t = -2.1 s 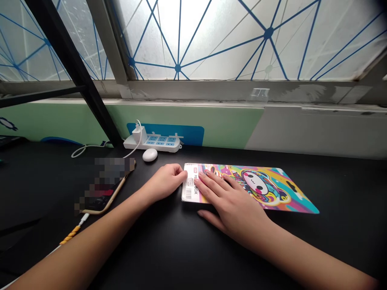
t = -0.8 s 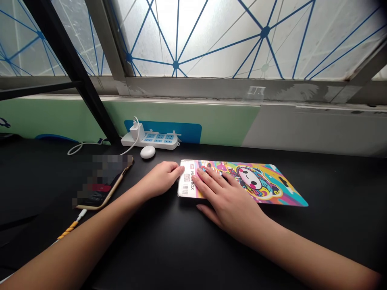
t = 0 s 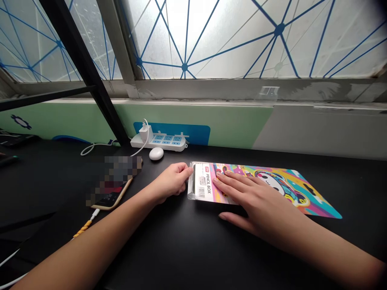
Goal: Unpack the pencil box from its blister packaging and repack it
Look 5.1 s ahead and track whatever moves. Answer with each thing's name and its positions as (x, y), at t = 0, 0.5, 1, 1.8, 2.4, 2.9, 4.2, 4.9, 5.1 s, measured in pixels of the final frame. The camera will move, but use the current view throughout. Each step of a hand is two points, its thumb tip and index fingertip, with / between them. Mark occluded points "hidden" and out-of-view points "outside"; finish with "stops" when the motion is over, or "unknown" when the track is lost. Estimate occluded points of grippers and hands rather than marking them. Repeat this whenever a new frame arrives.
colorful printed backing card: (261, 188) (286, 193) (288, 194) (341, 199) (246, 247) (223, 222) (226, 215) (224, 218) (224, 218)
clear plastic blister tray: (191, 181) (196, 180) (200, 179) (205, 177) (218, 175) (218, 174) (219, 174) (213, 172) (214, 173)
green cartoon pencil box: hidden (199, 179) (197, 179) (193, 175) (208, 171) stops
left hand: (195, 168)/(186, 175) (174, 168)/(163, 170) (226, 202)/(225, 173) (196, 193)/(196, 165) (211, 177)/(213, 167) (210, 177)/(213, 168) (206, 183)/(213, 172) (208, 177)/(214, 170) (208, 176)/(213, 168)
right hand: (223, 208)/(213, 180) (249, 204)/(237, 184) (234, 201)/(218, 181) (274, 187)/(244, 177) (173, 286)/(171, 235) (180, 229)/(176, 212) (178, 227)/(180, 200) (219, 178)/(221, 172) (224, 181)/(226, 165)

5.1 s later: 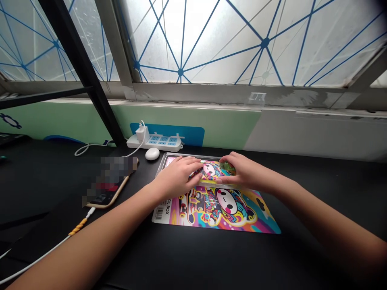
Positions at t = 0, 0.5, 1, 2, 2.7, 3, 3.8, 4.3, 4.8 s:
green cartoon pencil box: (201, 170) (202, 170) (202, 169) (211, 166) (213, 213) (221, 221) (221, 215) (216, 208) (212, 206)
left hand: (201, 175)/(206, 167) (196, 164)/(192, 155) (196, 172)/(189, 157) (196, 176)/(191, 160) (172, 231)/(172, 185) (173, 232)/(170, 177) (175, 212)/(177, 196) (178, 210)/(172, 184) (179, 221)/(171, 180)
right hand: (216, 180)/(219, 165) (216, 181)/(221, 163) (216, 180)/(224, 169) (237, 175)/(242, 172) (246, 245)/(245, 219) (264, 208)/(261, 207) (258, 216)/(249, 211) (252, 201)/(256, 204) (206, 197)/(210, 195)

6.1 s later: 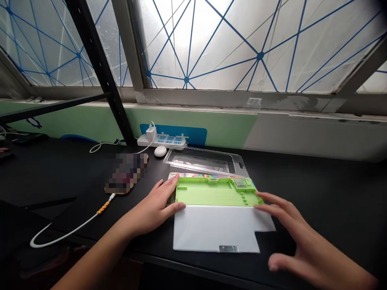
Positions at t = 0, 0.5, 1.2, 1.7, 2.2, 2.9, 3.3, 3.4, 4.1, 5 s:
colorful printed backing card: (209, 181) (209, 181) (209, 181) (209, 181) (209, 181) (224, 191) (226, 195) (226, 194) (231, 202) (273, 183)
clear plastic blister tray: (206, 163) (206, 163) (206, 163) (206, 163) (206, 163) (209, 159) (210, 161) (210, 160) (208, 160) (207, 171)
green cartoon pencil box: (218, 196) (219, 194) (215, 158) (206, 155) (206, 161) (204, 160) (203, 161) (203, 161) (201, 162) (202, 172)
left hand: (185, 201)/(180, 175) (176, 186)/(178, 171) (191, 154)/(177, 129) (189, 162)/(182, 136) (193, 164)/(187, 152) (186, 166)/(193, 155) (186, 165)/(195, 155) (186, 165)/(194, 156) (178, 164)/(195, 158) (201, 172)/(205, 167)
right hand: (264, 252)/(256, 211) (259, 216)/(257, 192) (247, 189)/(265, 157) (229, 170)/(235, 148) (229, 178)/(229, 161) (215, 214)/(208, 187) (219, 198)/(221, 183) (219, 197)/(222, 182) (227, 194)/(237, 197) (248, 169)/(250, 176)

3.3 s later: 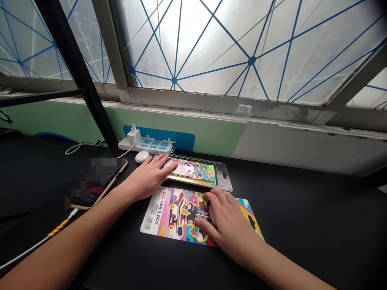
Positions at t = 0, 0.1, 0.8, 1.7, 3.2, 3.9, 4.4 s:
colorful printed backing card: (201, 217) (201, 216) (202, 240) (257, 205) (257, 208) (260, 211) (251, 217)
clear plastic blister tray: (190, 172) (191, 171) (188, 169) (184, 186) (189, 191) (197, 190) (207, 191)
green cartoon pencil box: (186, 171) (186, 170) (184, 171) (181, 184) (183, 188) (184, 188) (187, 195)
left hand: (167, 175)/(177, 163) (166, 174)/(177, 164) (157, 173)/(177, 166) (178, 186)/(185, 178) (176, 208)/(190, 184) (179, 208)/(190, 185) (179, 182)/(187, 176)
right hand: (197, 215)/(202, 196) (198, 214)/(204, 195) (204, 214)/(215, 217) (231, 182)/(235, 189) (235, 182)/(243, 191) (233, 182)/(240, 191) (227, 186)/(233, 195)

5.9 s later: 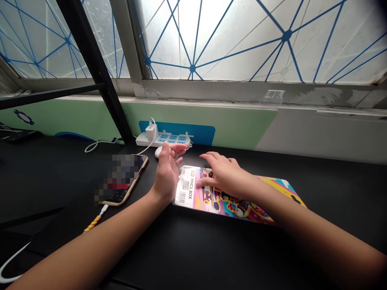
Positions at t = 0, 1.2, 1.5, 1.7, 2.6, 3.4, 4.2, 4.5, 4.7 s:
colorful printed backing card: (239, 196) (245, 199) (243, 199) (242, 199) (247, 186) (236, 205) stops
clear plastic blister tray: (176, 192) hidden hidden hidden (244, 177) (235, 191) stops
green cartoon pencil box: hidden hidden hidden hidden (237, 176) (229, 188) stops
left hand: (163, 139)/(185, 146) (190, 168)/(190, 152) (190, 166)/(192, 158) (189, 164)/(192, 158) (185, 140)/(184, 172) (209, 205)/(216, 175) (214, 204)/(229, 196) (214, 204)/(226, 199) (215, 204)/(226, 198)
right hand: (195, 180)/(197, 156) (264, 177)/(258, 179) (262, 184)/(260, 185) (262, 186)/(263, 186) (279, 189)/(296, 194) (260, 216)/(244, 191) (257, 211)/(250, 178) stops

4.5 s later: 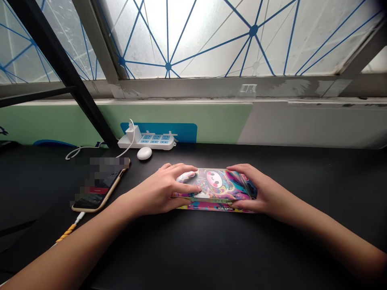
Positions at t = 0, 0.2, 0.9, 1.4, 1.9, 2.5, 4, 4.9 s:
colorful printed backing card: (213, 200) (213, 200) (214, 193) (219, 179) (218, 156) (217, 164) (209, 177) (218, 178)
clear plastic blister tray: (213, 186) (213, 186) (213, 181) (216, 178) (215, 167) (212, 172) hidden hidden
green cartoon pencil box: (207, 184) (207, 184) (209, 180) (213, 178) (213, 166) (209, 172) hidden hidden
left hand: (190, 200)/(201, 194) (190, 200)/(201, 193) (183, 195)/(191, 164) (188, 190)/(193, 161) (182, 169)/(173, 152) (174, 154)/(176, 157) (170, 159)/(166, 157) (166, 170)/(158, 177)
right hand: (232, 203)/(227, 172) (233, 203)/(226, 172) (232, 199)/(229, 167) (242, 181)/(243, 159) (247, 176)/(252, 151) (249, 183)/(246, 168) (239, 199)/(233, 171) (184, 212)/(181, 174)

